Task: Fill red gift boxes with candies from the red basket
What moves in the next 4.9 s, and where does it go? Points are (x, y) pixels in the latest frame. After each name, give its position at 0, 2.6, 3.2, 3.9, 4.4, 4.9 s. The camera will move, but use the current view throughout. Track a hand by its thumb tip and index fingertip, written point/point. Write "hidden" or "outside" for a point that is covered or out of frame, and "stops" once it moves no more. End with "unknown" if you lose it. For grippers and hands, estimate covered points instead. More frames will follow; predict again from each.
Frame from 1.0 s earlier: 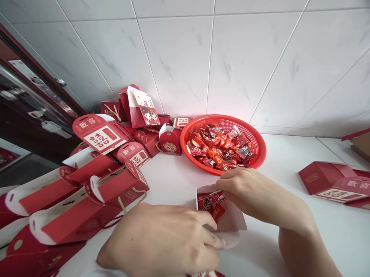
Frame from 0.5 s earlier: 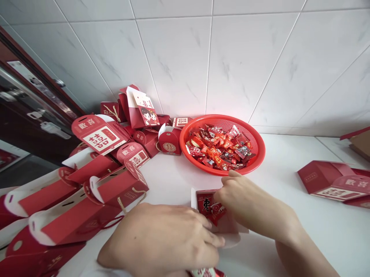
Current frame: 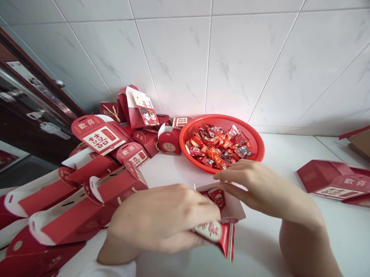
red gift box with double-happiness print: (221, 204) (216, 210) (214, 202) (212, 206) (211, 207) (209, 215)
red and white snack packet: (216, 233) (214, 217) hidden hidden hidden hidden
left hand: (212, 237)/(206, 233) (206, 181)/(208, 186) unknown
right hand: (222, 181)/(226, 193) (232, 188)/(231, 202) (236, 189)/(234, 195) (221, 213)/(210, 195) (225, 218)/(221, 206) (219, 228)/(217, 207)

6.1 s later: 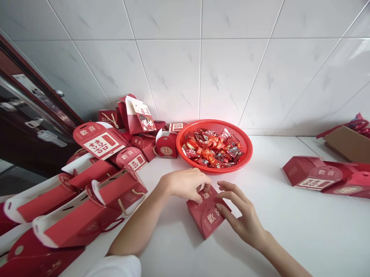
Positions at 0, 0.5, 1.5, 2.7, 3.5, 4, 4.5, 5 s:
red gift box with double-happiness print: (207, 212) (213, 207) (285, 169) (290, 174) stops
red gift box with tan rope handle: (120, 193) (120, 193) (120, 193) (120, 193) (120, 193) (130, 191) (140, 190) (209, 189)
left hand: (199, 202)/(201, 197) (207, 194)/(204, 191) (227, 197)/(228, 193) (100, 173)/(105, 173) (127, 185)/(130, 186) unknown
right hand: (220, 203)/(216, 200) (204, 224)/(216, 204) (275, 170)/(274, 160) (253, 181)/(251, 176) (251, 185)/(246, 182) (250, 185)/(245, 182) (250, 184)/(245, 182) (255, 181)/(251, 177)

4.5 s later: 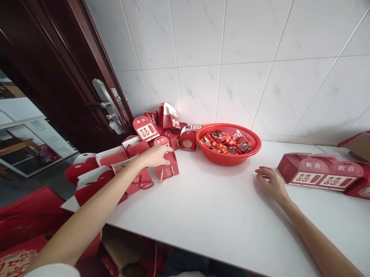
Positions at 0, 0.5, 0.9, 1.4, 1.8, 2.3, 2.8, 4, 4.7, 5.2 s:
red gift box with tan rope handle: (166, 165) (219, 171) (223, 170) (219, 177) (209, 179) (208, 179) (209, 179) (209, 175) stops
red candy packet with cartoon couple: hidden hidden hidden hidden hidden hidden hidden (214, 131) (221, 132) (222, 132)
left hand: (167, 162)/(172, 156) (218, 172)/(226, 177) (225, 176)/(232, 181) (216, 179)/(215, 178) (207, 187)/(214, 158) (205, 192)/(213, 159) (209, 190)/(213, 165) (215, 127)/(214, 128) (216, 125)/(216, 130) (221, 128)/(221, 131)
right hand: (258, 174)/(254, 174) (261, 168)/(259, 167) (232, 163)/(233, 154) (234, 168)/(229, 167) (225, 170)/(223, 172) (224, 173)/(221, 173) (239, 136)/(237, 138) (229, 137)/(228, 137) (229, 136)/(226, 131) (225, 134)/(225, 132)

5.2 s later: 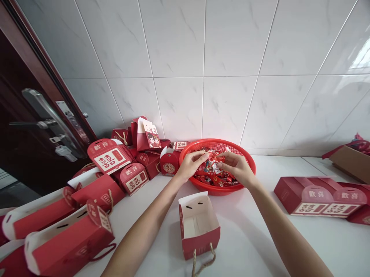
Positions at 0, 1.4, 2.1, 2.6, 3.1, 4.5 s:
left hand: (211, 155)/(210, 156) (207, 154)/(206, 154) (207, 152)/(206, 154) (210, 153)/(210, 157) (210, 154)/(208, 159) (209, 153)/(203, 164)
right hand: (216, 163)/(216, 158) (220, 161)/(219, 159) (220, 160)/(217, 160) (221, 160)/(220, 162) (220, 161)/(227, 169) (228, 163)/(237, 174)

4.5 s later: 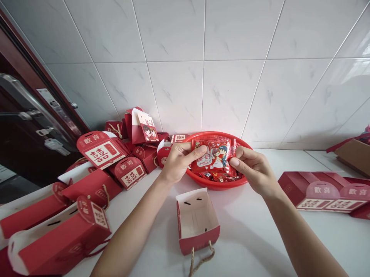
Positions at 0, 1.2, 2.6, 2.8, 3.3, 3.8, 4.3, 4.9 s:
red candy packet with cartoon couple: (213, 154) (217, 152) (204, 150) (207, 153) (205, 145) (201, 145) (201, 146) (205, 153)
orange-red wrapped candy: hidden hidden (223, 155) (214, 155) (206, 152) (198, 150) (199, 149) (205, 158)
small dark wrapped candy: hidden hidden hidden hidden hidden (209, 175) (214, 159) (217, 151)
left hand: (208, 147)/(203, 159) (205, 157)/(216, 167) (202, 149)/(200, 141) (205, 154)/(210, 153) (204, 147)/(201, 147) (200, 144)/(195, 143) (200, 145)/(196, 146) (211, 156)/(209, 156)
right hand: (230, 158)/(240, 170) (241, 155)/(233, 155) (227, 152)/(229, 151) (218, 156)/(219, 155) (217, 159)/(213, 154) (210, 176)/(200, 173) (214, 160)/(219, 159) (217, 153)/(219, 148)

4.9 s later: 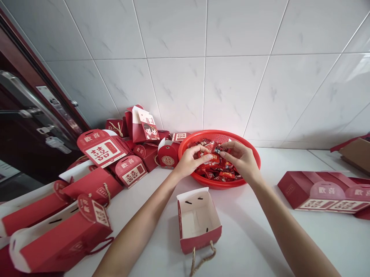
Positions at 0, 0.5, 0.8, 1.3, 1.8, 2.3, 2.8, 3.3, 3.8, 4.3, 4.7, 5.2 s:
orange-red wrapped candy: (207, 157) (208, 159) (204, 154) (204, 153) (202, 151) (202, 151) (202, 151) (202, 151) (203, 153) (205, 154) (208, 151) (210, 153)
small dark wrapped candy: (219, 150) (211, 147) (206, 141) (205, 139) (203, 137) (203, 138) (203, 137) (203, 138) (205, 139) (207, 141) (209, 141) (211, 142)
small dark red wrapped candy: hidden hidden hidden hidden hidden hidden (218, 170) (228, 151) (232, 145) (231, 144) (230, 150) (227, 144)
left hand: (213, 155)/(210, 155) (213, 154)/(211, 153) (205, 145)/(202, 148) (204, 144)/(201, 146) (201, 142)/(199, 146) (202, 142)/(199, 145) (202, 142)/(198, 146) (202, 142)/(198, 146) (203, 143)/(200, 146) (206, 144)/(202, 149) (206, 145)/(203, 151) (208, 145)/(205, 150)
right hand: (219, 152)/(220, 147) (220, 153)/(215, 147) (224, 153)/(224, 148) (227, 171)/(220, 171) (237, 160)/(227, 161) (224, 173)/(214, 178) (221, 171)/(214, 175) (225, 155)/(225, 144) (232, 150)/(232, 146) (234, 144)/(230, 147) (226, 149)/(224, 149) (225, 150)/(227, 155)

